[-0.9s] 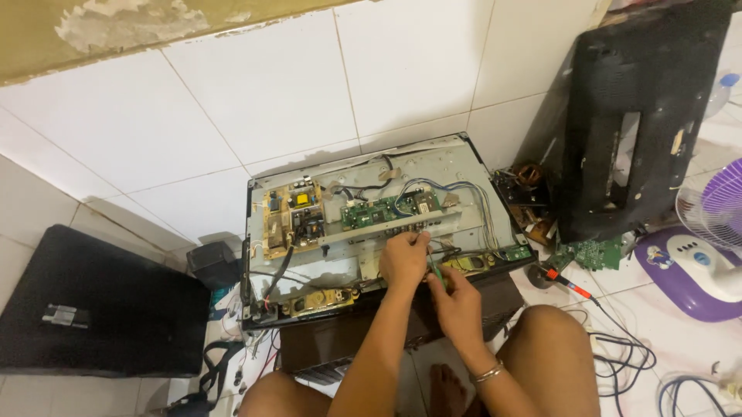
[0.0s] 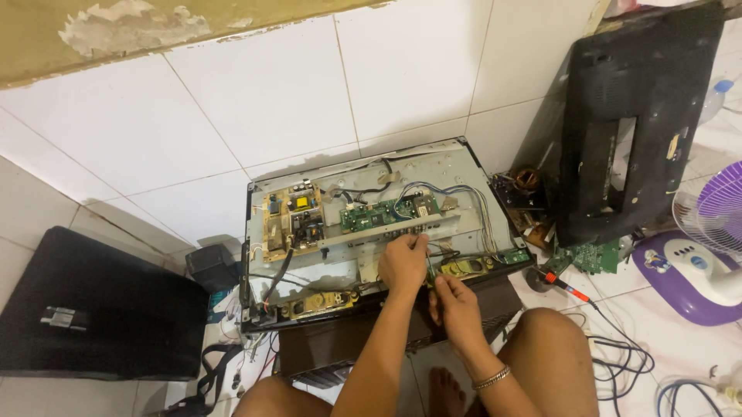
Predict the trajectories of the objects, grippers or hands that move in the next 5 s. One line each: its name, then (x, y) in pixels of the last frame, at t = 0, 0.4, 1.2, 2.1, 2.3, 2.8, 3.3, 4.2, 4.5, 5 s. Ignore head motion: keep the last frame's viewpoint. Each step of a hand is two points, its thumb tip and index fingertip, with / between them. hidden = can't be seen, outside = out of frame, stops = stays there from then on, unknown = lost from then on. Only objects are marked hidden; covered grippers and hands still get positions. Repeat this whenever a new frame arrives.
right hand: (437, 278)/(435, 291) (439, 278)/(437, 286) (432, 281)/(432, 297) (432, 273)/(436, 276) (437, 275)/(433, 286) (431, 278)/(434, 291) (429, 283)/(436, 281) (434, 270)/(444, 270) (426, 278)/(428, 281) (429, 284)/(425, 283)

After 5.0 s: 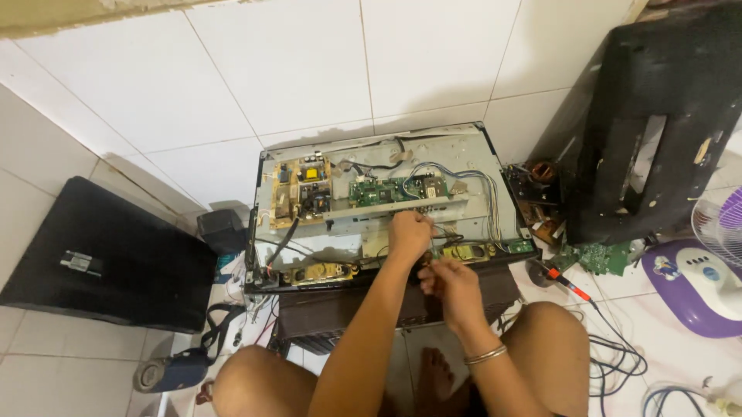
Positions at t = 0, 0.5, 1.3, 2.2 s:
green-handled screwdriver: (429, 258) (431, 260) (446, 261) (505, 264)
right hand: (432, 264)/(428, 263) (435, 263)/(427, 262) (440, 262)/(446, 254) (495, 266)/(501, 259)

